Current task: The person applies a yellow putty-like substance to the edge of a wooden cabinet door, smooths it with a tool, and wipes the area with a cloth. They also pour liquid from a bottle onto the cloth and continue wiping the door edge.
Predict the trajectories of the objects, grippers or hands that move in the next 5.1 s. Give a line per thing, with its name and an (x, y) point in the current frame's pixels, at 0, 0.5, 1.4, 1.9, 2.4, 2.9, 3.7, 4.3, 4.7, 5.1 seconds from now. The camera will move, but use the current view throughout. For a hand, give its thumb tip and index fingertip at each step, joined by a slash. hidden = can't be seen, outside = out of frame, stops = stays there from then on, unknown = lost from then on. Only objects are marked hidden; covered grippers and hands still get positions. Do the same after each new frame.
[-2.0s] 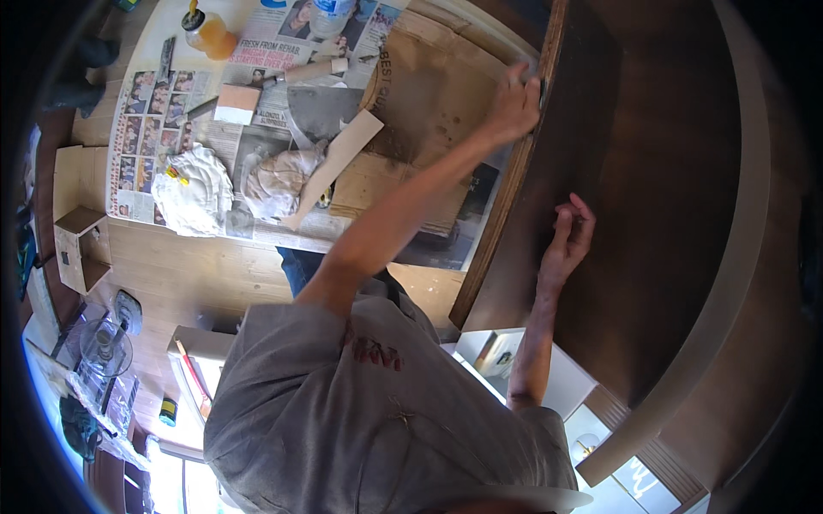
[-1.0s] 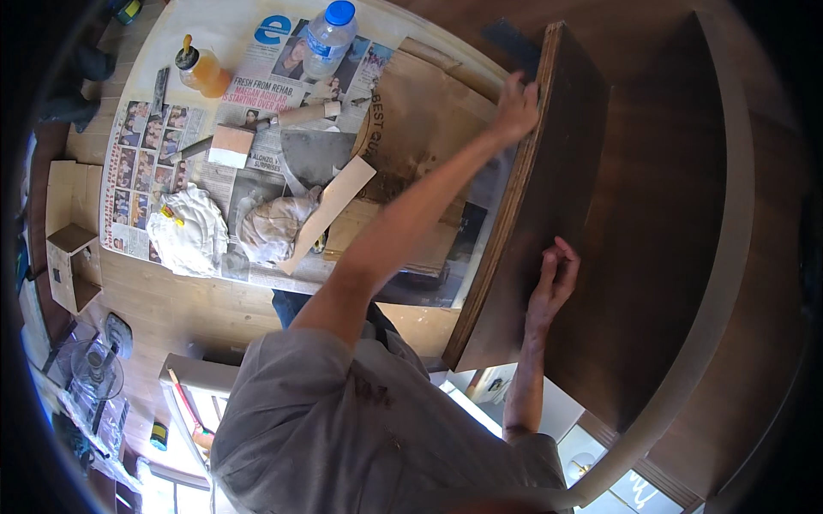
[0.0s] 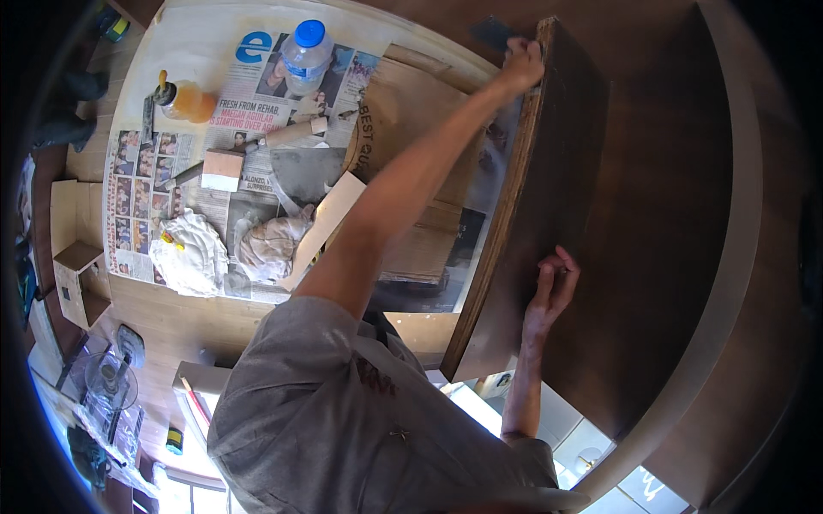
black sandpaper block: (535, 82) (533, 82) (545, 107) (484, 205) (434, 225) (435, 233) (448, 239) (424, 252) (434, 234) (461, 242)
left hand: (529, 55)/(519, 52) (538, 35)/(520, 34) (537, 62)/(531, 67) (484, 170)/(494, 172) (439, 191)/(451, 192) (444, 200)/(455, 198) (448, 203)/(463, 211) (422, 217)/(441, 222) (424, 194)/(441, 195) (454, 203)/(465, 201)
right hand: (548, 264)/(557, 248) (546, 264)/(554, 251) (558, 263)/(562, 251) (595, 156)/(597, 141) (597, 73)/(583, 47) (593, 69)/(580, 42) (595, 71)/(580, 42) (603, 75)/(606, 51) (591, 234)/(601, 216) (571, 113)/(579, 107)

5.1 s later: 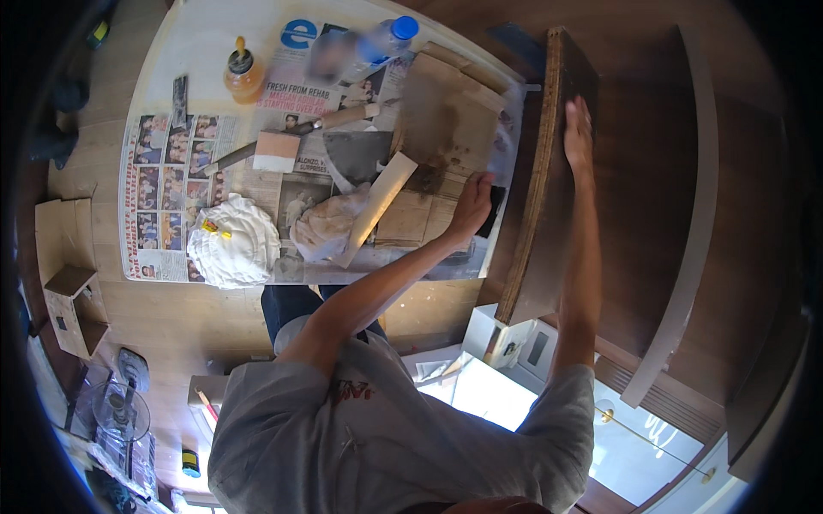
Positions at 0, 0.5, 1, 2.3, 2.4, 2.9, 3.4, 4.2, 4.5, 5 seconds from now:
black sandpaper block: (491, 211) (473, 191) (477, 192) (553, 72) (543, 97) (547, 60) (542, 83) (547, 59) (478, 184) (450, 195)
left hand: (484, 177)/(490, 176) (467, 160)/(473, 159) (469, 159)/(474, 158) (539, 64)/(530, 54) (542, 72)/(529, 60) (534, 72)/(534, 76) (537, 68)/(534, 63) (536, 64)/(531, 49) (468, 162)/(467, 150) (444, 164)/(448, 157)
right hand: (573, 103)/(576, 96) (570, 73)/(564, 65) (560, 63)/(568, 65) (582, 90)/(579, 96) (582, 91)/(578, 96) (582, 92)/(578, 98) (583, 90)/(578, 96) (582, 91)/(578, 96) (583, 90)/(579, 96) (586, 108)/(578, 102)

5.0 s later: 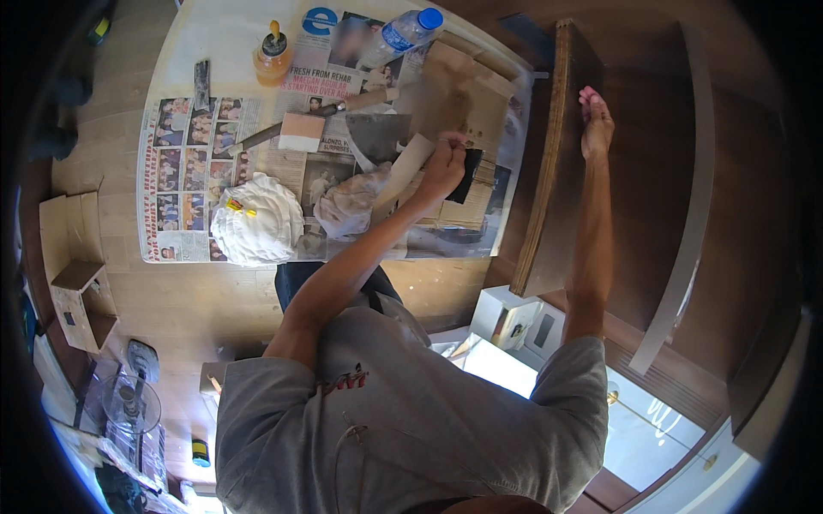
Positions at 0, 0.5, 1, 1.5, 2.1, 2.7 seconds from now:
black sandpaper block: (465, 175) (478, 183) (445, 197) (471, 217) (514, 203) (527, 222)
left hand: (460, 145)/(463, 139) (487, 154)/(488, 152) (445, 170)/(451, 166) (471, 193)/(467, 164) (296, 194)/(286, 172) (148, 200)/(136, 195)
right hand: (593, 95)/(585, 90) (564, 176)/(559, 159) (475, 227)/(487, 205) (470, 249)/(509, 220) (527, 209)/(518, 180) (519, 224)/(533, 190)

